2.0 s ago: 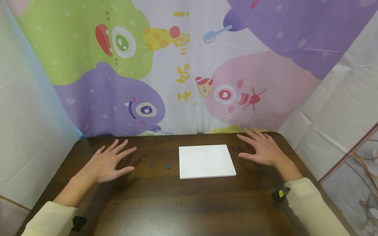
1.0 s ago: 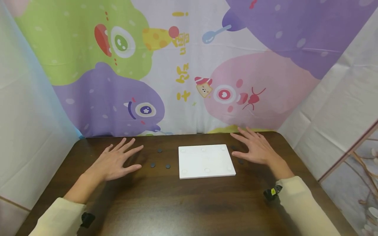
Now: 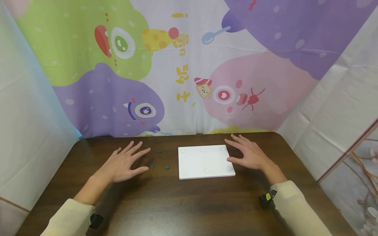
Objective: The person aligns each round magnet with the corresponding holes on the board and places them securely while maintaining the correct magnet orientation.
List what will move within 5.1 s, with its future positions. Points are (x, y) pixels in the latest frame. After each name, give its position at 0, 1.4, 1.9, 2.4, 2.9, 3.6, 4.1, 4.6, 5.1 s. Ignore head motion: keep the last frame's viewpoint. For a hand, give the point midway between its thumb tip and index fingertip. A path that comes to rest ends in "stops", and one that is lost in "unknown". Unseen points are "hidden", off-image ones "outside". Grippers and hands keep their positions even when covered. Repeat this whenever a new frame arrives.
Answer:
right hand: (223, 148) (218, 157) stops

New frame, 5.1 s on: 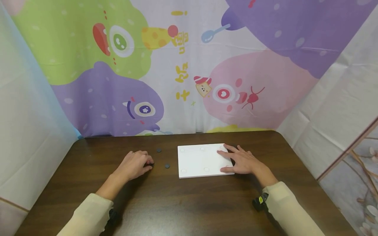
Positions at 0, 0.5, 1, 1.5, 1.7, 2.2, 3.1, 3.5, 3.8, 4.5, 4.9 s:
round black magnet: (152, 165) (151, 165) (150, 164) (150, 162) (151, 160) (155, 157) (166, 153) (170, 151) (173, 150) (180, 148) (182, 147)
left hand: (153, 164) (151, 163) (150, 162) (150, 159) (151, 158) (155, 156) (165, 152) (169, 150) (172, 149) (179, 147) (181, 147)

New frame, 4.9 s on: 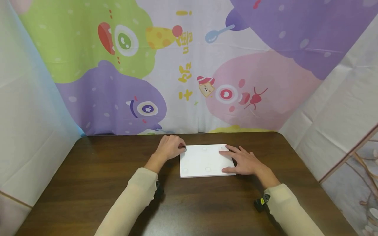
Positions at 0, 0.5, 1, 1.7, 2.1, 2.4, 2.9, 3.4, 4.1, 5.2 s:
left hand: (183, 147) (183, 148) (184, 148) (184, 148) (182, 147) (181, 146) (176, 147) (170, 145) (161, 144) (163, 145)

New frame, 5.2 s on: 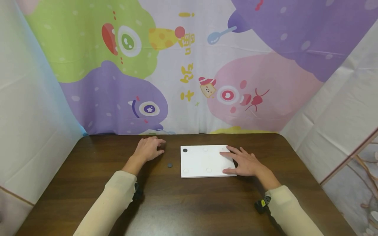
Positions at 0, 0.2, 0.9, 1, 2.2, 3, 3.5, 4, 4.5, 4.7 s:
round black magnet: (161, 149) (161, 149) (161, 149) (161, 149) (161, 149) (160, 150) (160, 148) (163, 150) (166, 152) (168, 153)
left hand: (164, 145) (163, 146) (163, 148) (163, 148) (162, 148) (161, 148) (161, 147) (162, 150) (165, 151) (167, 152)

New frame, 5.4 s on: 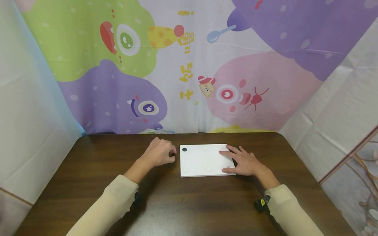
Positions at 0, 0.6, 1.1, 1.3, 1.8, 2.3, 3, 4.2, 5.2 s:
round black magnet: (174, 155) (180, 158) (184, 161) (185, 164) (185, 168) stops
left hand: (172, 154) (179, 158) (182, 160) (183, 163) (184, 167) (184, 169) (184, 168) (182, 165) (174, 161)

